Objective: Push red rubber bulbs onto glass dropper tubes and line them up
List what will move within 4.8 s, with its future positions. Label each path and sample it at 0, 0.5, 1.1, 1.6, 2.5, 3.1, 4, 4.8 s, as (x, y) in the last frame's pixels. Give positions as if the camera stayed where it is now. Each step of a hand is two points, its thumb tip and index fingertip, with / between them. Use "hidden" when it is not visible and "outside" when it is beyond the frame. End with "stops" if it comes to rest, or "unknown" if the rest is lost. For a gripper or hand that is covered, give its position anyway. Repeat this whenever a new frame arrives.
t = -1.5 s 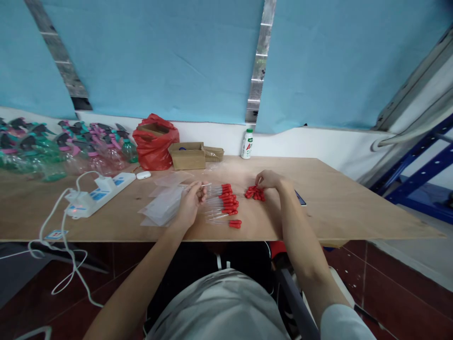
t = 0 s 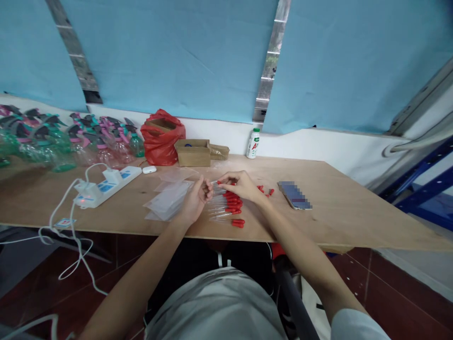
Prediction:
left hand: (205, 175)/(208, 186) (208, 175)/(205, 191) (211, 180)/(209, 193) (213, 181)/(207, 196) (215, 181)/(206, 195) (216, 184)/(206, 197) (217, 183)/(208, 196) (209, 181)/(204, 195)

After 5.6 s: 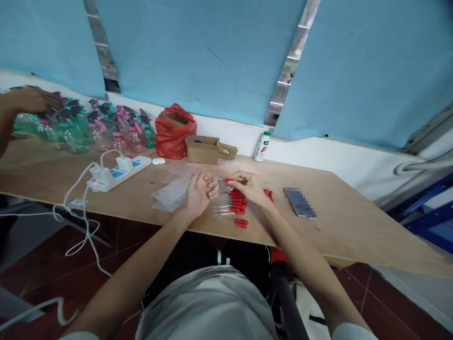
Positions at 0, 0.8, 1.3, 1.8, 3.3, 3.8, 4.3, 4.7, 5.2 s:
red rubber bulb: (228, 179) (233, 174) (236, 185) stops
right hand: (228, 183)/(228, 181) (232, 176)/(232, 175) (237, 184)/(236, 184) (238, 178)/(239, 184) (229, 169)/(228, 169) (235, 176)/(231, 174) unknown

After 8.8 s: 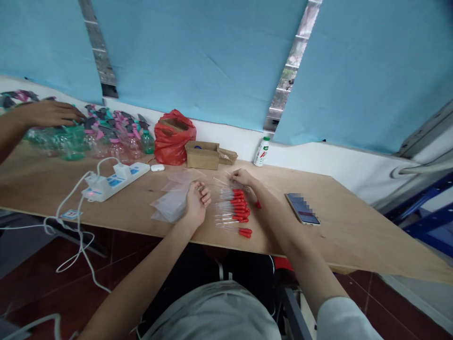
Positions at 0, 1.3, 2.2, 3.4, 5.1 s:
left hand: (201, 183)/(202, 186) (202, 182)/(202, 186) (202, 182)/(203, 186) (207, 182)/(208, 185) (218, 185)/(219, 196)
right hand: (230, 177)/(234, 182) (235, 174)/(234, 178) (232, 173)/(231, 178) (239, 173)/(238, 178) (272, 193)/(263, 191)

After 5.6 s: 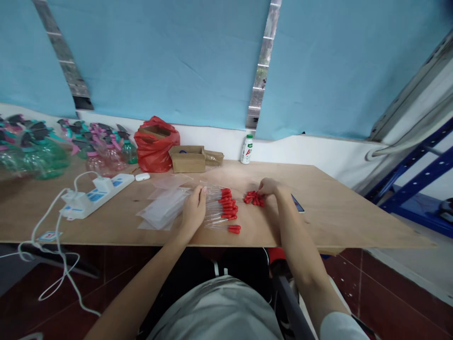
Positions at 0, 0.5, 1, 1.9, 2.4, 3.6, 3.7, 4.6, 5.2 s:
red rubber bulb: (259, 194) (247, 174) (220, 183) (217, 189) (217, 191) (225, 193) stops
glass dropper tube: (209, 187) (209, 188) (212, 187) (211, 191) (210, 193) (217, 195) stops
left hand: (205, 189)/(205, 198) (207, 188)/(211, 191) (211, 190)/(207, 190) (212, 192)/(216, 192) (213, 195)/(216, 194) (218, 195)/(222, 195) (218, 196)/(223, 196) (219, 197)/(222, 193) (222, 199)/(222, 196)
right hand: (259, 197)/(260, 195) (248, 171)/(248, 173) (220, 185)/(221, 180) (215, 192)/(215, 189) (216, 194)/(216, 193) (225, 196)/(223, 194) (226, 196)/(223, 194) (224, 197)/(223, 194) (222, 198)/(222, 196)

